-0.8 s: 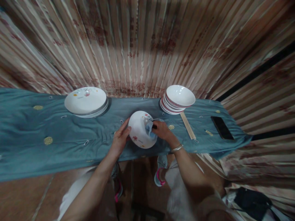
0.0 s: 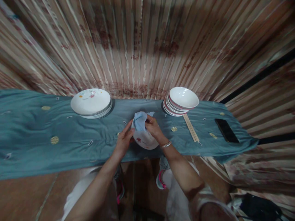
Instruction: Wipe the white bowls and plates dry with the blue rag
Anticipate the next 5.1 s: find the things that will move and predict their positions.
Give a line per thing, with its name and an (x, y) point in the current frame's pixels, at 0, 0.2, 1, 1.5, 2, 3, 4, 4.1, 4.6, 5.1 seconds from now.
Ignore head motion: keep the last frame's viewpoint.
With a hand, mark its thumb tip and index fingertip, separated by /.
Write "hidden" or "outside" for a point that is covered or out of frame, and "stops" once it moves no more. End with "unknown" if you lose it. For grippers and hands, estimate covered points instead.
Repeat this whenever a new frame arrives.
blue rag: (141, 121) (139, 123) (149, 143) (154, 135) (150, 134) (136, 124) (150, 132) (150, 134) (138, 138) (136, 120)
right hand: (137, 121)/(136, 118) (135, 126)/(133, 122) (147, 147)/(145, 147) (156, 138)/(151, 134) (155, 132)/(153, 134) (138, 135)/(133, 129) (154, 139)/(149, 132) (153, 141)/(148, 135) (144, 143)/(132, 136) (137, 130)/(134, 118)

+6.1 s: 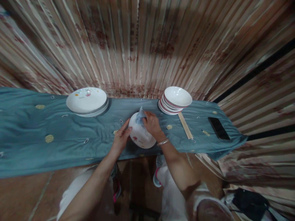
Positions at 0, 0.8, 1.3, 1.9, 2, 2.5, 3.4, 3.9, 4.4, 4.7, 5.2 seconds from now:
blue rag: (141, 117) (129, 128) (140, 146) (148, 123) (144, 121) (134, 133) (146, 138) (135, 130) (141, 122) (149, 127) (145, 147)
left hand: (133, 127)/(130, 120) (126, 124)/(130, 121) (131, 126)/(130, 120) stops
right hand: (143, 118)/(142, 113) (131, 131)/(128, 126) (142, 146)/(138, 144) (150, 126)/(146, 124) (147, 123)/(143, 120) (136, 135)/(132, 132) (150, 139)/(146, 137) (138, 135)/(132, 131) (142, 125)/(138, 120) (151, 129)/(147, 128) (146, 146)/(142, 144)

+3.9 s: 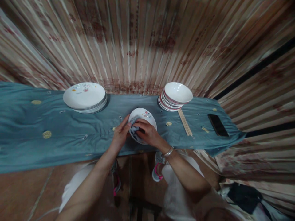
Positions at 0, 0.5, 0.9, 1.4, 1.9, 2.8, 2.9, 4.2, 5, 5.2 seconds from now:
blue rag: (134, 126) (140, 118) (149, 123) (144, 143) (132, 129) (144, 118) (145, 116) (145, 145) (143, 122) (146, 128)
right hand: (137, 131)/(131, 127) (141, 122)/(137, 117) (150, 126)/(146, 125) (145, 142)/(141, 141) (133, 127)/(129, 122) unknown

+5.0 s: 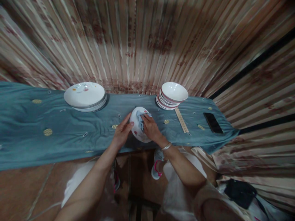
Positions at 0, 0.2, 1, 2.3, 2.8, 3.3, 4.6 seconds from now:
blue rag: (142, 120) (145, 126) (133, 135) (144, 114) (147, 128) (141, 134) (147, 132)
left hand: (135, 122)/(131, 114) (135, 121)/(131, 114) (129, 118)/(133, 115) (139, 128)/(132, 115) stops
right hand: (144, 123)/(140, 116) (148, 127)/(143, 122) (134, 134)/(133, 129) (146, 112)/(145, 112) (150, 128)/(147, 128) (142, 134)/(138, 132) (150, 134)/(149, 134)

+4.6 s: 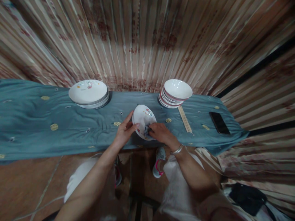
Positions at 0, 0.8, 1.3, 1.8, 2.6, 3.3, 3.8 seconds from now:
blue rag: (147, 130) (139, 126) (140, 119) (144, 125) (139, 114) (150, 114) (155, 125)
right hand: (151, 132)/(150, 132) (138, 128)/(137, 128) (141, 120)/(137, 115) (146, 127)/(144, 124) (143, 118)/(138, 108) (154, 112)/(153, 110) (161, 124)/(158, 124)

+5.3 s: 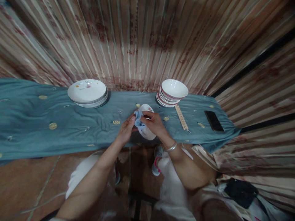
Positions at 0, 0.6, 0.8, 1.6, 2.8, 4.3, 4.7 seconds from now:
white floral plate: (147, 122) (146, 122) (146, 122) (145, 120) (143, 119) (147, 114) (141, 114)
blue rag: (138, 118) (140, 114) (145, 119) (149, 125) (153, 130) (138, 108) (151, 108)
left hand: (135, 116)/(138, 112) (142, 123)/(136, 111) (142, 122)/(135, 110) (138, 119)/(133, 111) (135, 122)/(128, 110) (137, 115)/(135, 113) (132, 111)/(130, 114)
right hand: (139, 117)/(137, 117) (143, 114)/(141, 112) (147, 119)/(147, 120) (149, 124)/(149, 125) (155, 127)/(148, 126) (139, 115)/(136, 104) (154, 110)/(154, 100)

